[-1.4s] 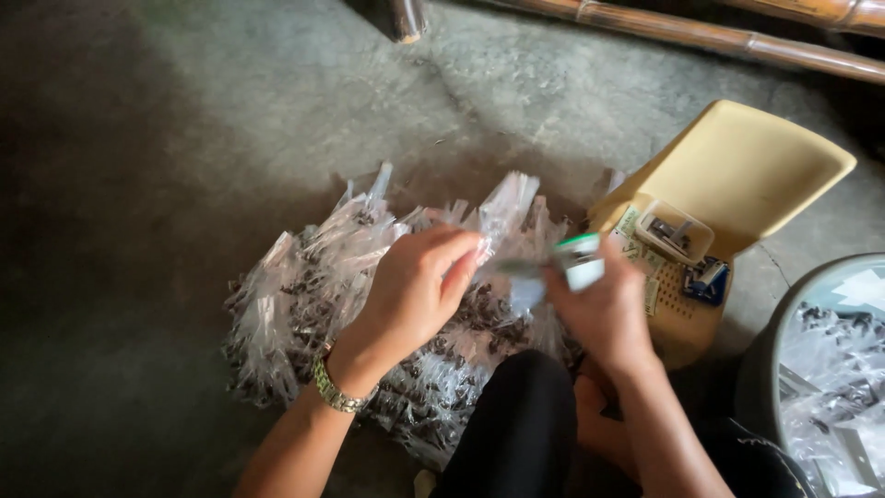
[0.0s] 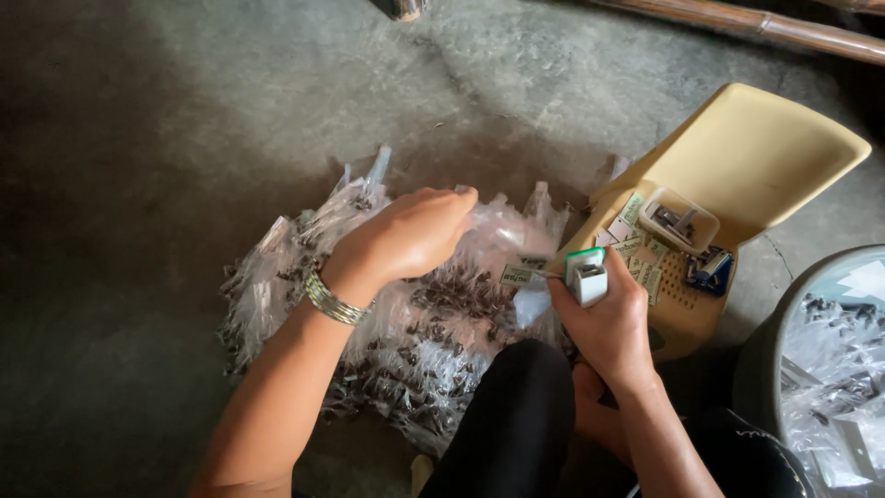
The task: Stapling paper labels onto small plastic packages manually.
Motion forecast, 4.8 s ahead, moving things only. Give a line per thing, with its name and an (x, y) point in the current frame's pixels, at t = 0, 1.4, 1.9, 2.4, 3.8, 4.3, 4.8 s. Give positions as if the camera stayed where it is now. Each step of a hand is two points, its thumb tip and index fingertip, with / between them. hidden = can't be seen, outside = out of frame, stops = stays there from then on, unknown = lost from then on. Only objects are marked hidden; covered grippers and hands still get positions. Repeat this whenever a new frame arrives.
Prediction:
green and white stapler: (586, 275) (623, 239) (631, 244) (578, 231) (585, 303) (578, 294) (607, 263)
printed paper label: (524, 271) (530, 247) (542, 251) (538, 290) (535, 297) (526, 290) (524, 234)
small clear plastic packet: (487, 221) (533, 282) (530, 290) (533, 319) (523, 305) (516, 299) hidden
small clear plastic packet: hidden hidden hidden hidden (395, 228) (465, 253) (547, 234)
left hand: (455, 223)/(474, 207) (544, 256)/(560, 229) (537, 255)/(539, 242) (542, 289)/(528, 279) (410, 252)/(398, 255) (457, 263)/(446, 255) (552, 310)/(527, 290)
right hand: (545, 285)/(576, 273) (572, 254)/(586, 241) (570, 249)/(600, 240) (557, 192)/(563, 234) (564, 310)/(574, 295) (544, 300)/(557, 291) (564, 259)/(578, 255)

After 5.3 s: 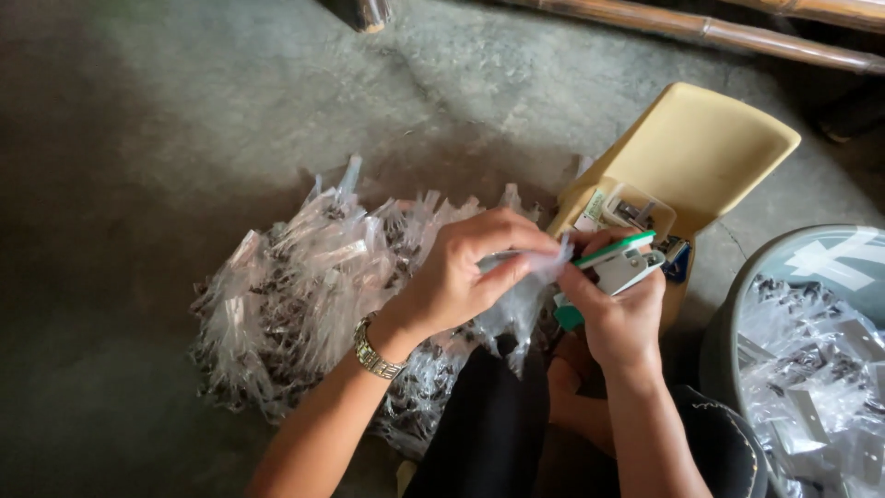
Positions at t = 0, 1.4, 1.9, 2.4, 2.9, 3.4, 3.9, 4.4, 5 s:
green and white stapler: (613, 268) (561, 230) (597, 265) (542, 286) (564, 285) (557, 287) (553, 290) (569, 286) outside
printed paper label: (532, 256) (514, 276) (504, 265) (510, 261) (515, 272) (510, 278) (501, 291) (529, 300) outside
small clear plastic packet: (523, 297) (500, 322) (489, 312) (507, 295) (502, 272) (500, 286) (476, 197) (517, 334) (848, 319)
left hand: (539, 263)/(558, 248) (518, 285)/(507, 278) (499, 278)/(480, 261) (500, 283)/(494, 254) (520, 292)/(501, 248) (521, 279)/(487, 229) (439, 212)/(454, 202) (532, 321)/(544, 288) (498, 349)/(505, 332)
right hand: (557, 267)/(586, 259) (553, 194)/(545, 231) (554, 257)/(577, 254) (523, 288)/(542, 272) (530, 295)/(550, 283) (525, 297)/(541, 279) (521, 305)/(546, 294) (548, 311)/(568, 288) outside

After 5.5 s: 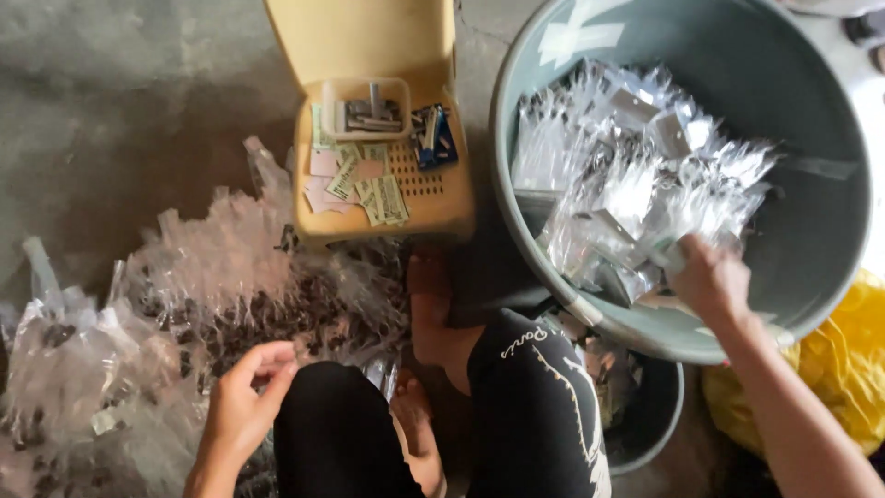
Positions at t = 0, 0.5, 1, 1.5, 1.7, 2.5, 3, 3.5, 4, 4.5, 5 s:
green and white stapler: (666, 257) (669, 256) (557, 229) (487, 209) (485, 217) (467, 223) (224, 336) (275, 347) (169, 383) (28, 466) outside
printed paper label: (383, 201) (383, 201) (383, 201) (351, 191) (361, 192) (371, 182) (287, 283) (318, 314) (241, 331) (173, 330) (187, 357)
small clear plastic packet: hidden hidden hidden hidden hidden hidden hidden (125, 423) (1, 431) outside outside
left hand: (292, 372)/(290, 353) (310, 313)/(310, 293) (364, 240)/(365, 251) (333, 223)/(331, 236) (322, 209)/(326, 226) (293, 217)/(288, 210) (86, 411)/(75, 395) (165, 413)/(168, 415) (46, 434)/(28, 440) outside outside
right hand: (677, 254)/(687, 253) (642, 274)/(636, 260) (554, 205)/(542, 208) (479, 193)/(469, 190) (474, 200)/(468, 189) (455, 209)/(449, 208) (214, 357)/(196, 325) (264, 361)/(262, 345) (147, 412)/(148, 392) outside outside

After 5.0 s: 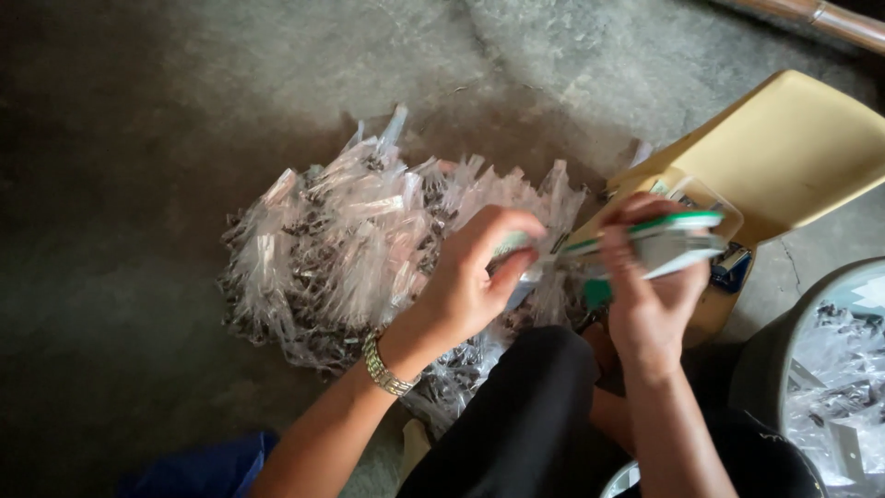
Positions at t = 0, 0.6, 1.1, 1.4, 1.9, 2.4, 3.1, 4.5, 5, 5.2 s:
green and white stapler: (650, 248) (593, 215) (577, 251) (575, 256) (550, 244) (612, 229) (614, 240) (569, 269) (564, 276) (556, 272)
printed paper label: (519, 246) (486, 234) (529, 244) (525, 249) (496, 237) (519, 229) (510, 231) (524, 256) (509, 269) (501, 266)
small clear plastic packet: (526, 281) (482, 271) (513, 265) (497, 263) (509, 265) hidden hidden hidden hidden hidden
small clear plastic packet: hidden hidden (367, 273) (352, 263) (470, 187) (523, 243) (504, 259) (497, 260) (489, 276) (481, 275)
small clear plastic packet: hidden hidden hidden hidden hidden hidden hidden (335, 245) (363, 247) (402, 224)
left hand: (533, 257)/(539, 232) (490, 242)/(482, 233) (381, 295)/(374, 288) (379, 286)/(379, 295) (470, 224)/(466, 220) (509, 223)/(521, 215) (498, 237)/(490, 215) (346, 270)/(337, 261) (367, 265)/(351, 262) (388, 239)/(387, 235)
right hand: (603, 240)/(624, 217) (572, 195)/(569, 193) (551, 251)/(567, 236) (548, 257)/(563, 250) (522, 246)/(549, 239) (552, 236)/(580, 218) (551, 220)/(580, 226) (543, 278)/(555, 261) (521, 288)/(543, 269) (512, 281)/(536, 267)

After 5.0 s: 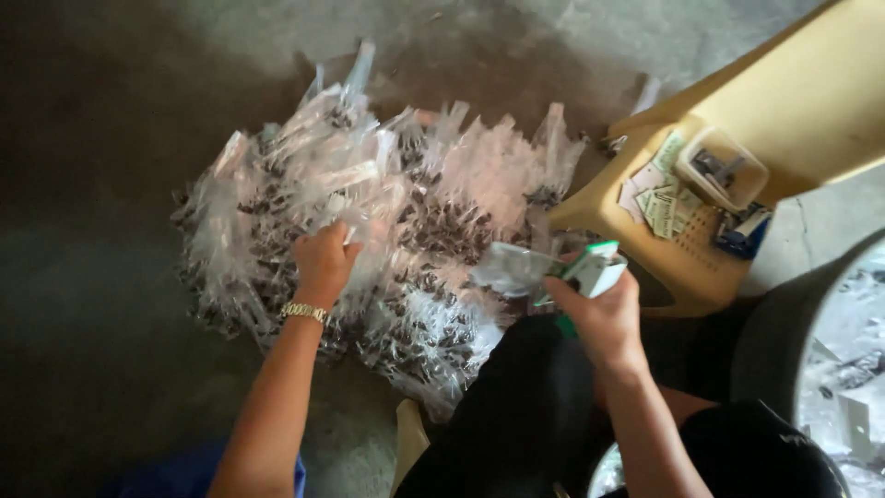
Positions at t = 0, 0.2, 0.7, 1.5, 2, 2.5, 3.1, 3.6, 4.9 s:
green and white stapler: (592, 273) (586, 274) (634, 258) (668, 285) (653, 219) (620, 219) (669, 263) (578, 279) (760, 357)
printed paper label: (526, 260) (518, 264) (542, 218) (559, 281) (545, 284) (549, 284) (512, 238) (531, 259) (673, 344)
small clear plastic packet: (357, 228) (399, 208) (557, 219) (541, 334) (549, 330) (553, 322) (503, 270) (525, 269) (612, 381)
left hand: (362, 248)/(344, 246) (384, 227)/(383, 223) (555, 335)/(536, 278) (564, 302)/(585, 295) (562, 301)/(562, 262) (553, 302)/(547, 286) (502, 262)/(486, 241) (544, 295)/(516, 216) (551, 409)/(569, 366)
right hand: (541, 287)/(566, 264) (532, 284)/(561, 267) (566, 251)/(603, 246) (573, 291)/(620, 278) (638, 173)/(626, 223) (599, 178)/(599, 228) (602, 251)/(632, 244) (532, 278)/(562, 265) (721, 378)/(747, 347)

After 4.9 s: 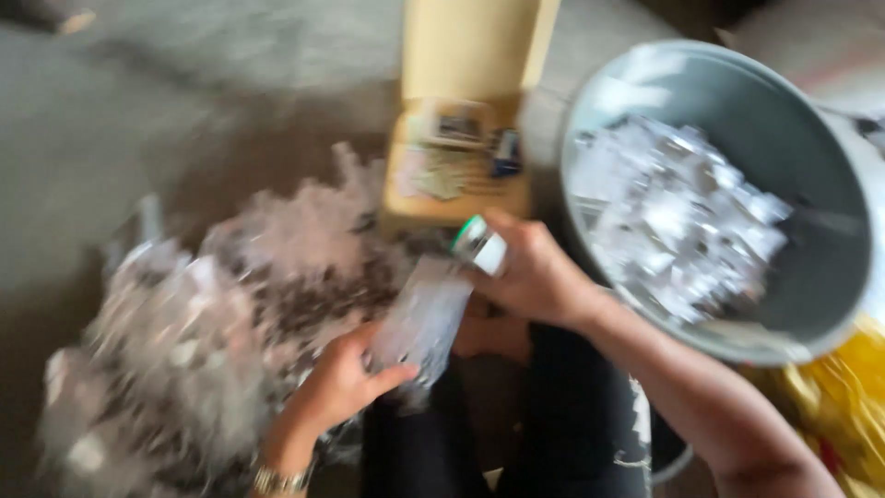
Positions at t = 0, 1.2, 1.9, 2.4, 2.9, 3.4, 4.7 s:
green and white stapler: (478, 245) (690, 225) (468, 212) (352, 278) (344, 287) (323, 282) (367, 285)
printed paper label: hidden (452, 203) (426, 245) (312, 288) (306, 301) (283, 311) (300, 342)
small clear plastic packet: hidden hidden hidden hidden (221, 355) (203, 280) (304, 364)
left hand: (406, 376)/(404, 334) (465, 224)/(461, 230) (399, 248)/(406, 247) (201, 338)/(203, 337) (251, 359)/(255, 367) (239, 318)/(214, 321) (283, 365)/(277, 353)
right hand: (471, 274)/(464, 245) (675, 232)/(692, 223) (445, 238)/(449, 217) (333, 298)/(343, 271) (319, 309)/(334, 287) (310, 308)/(319, 280) (344, 333)/(332, 297)

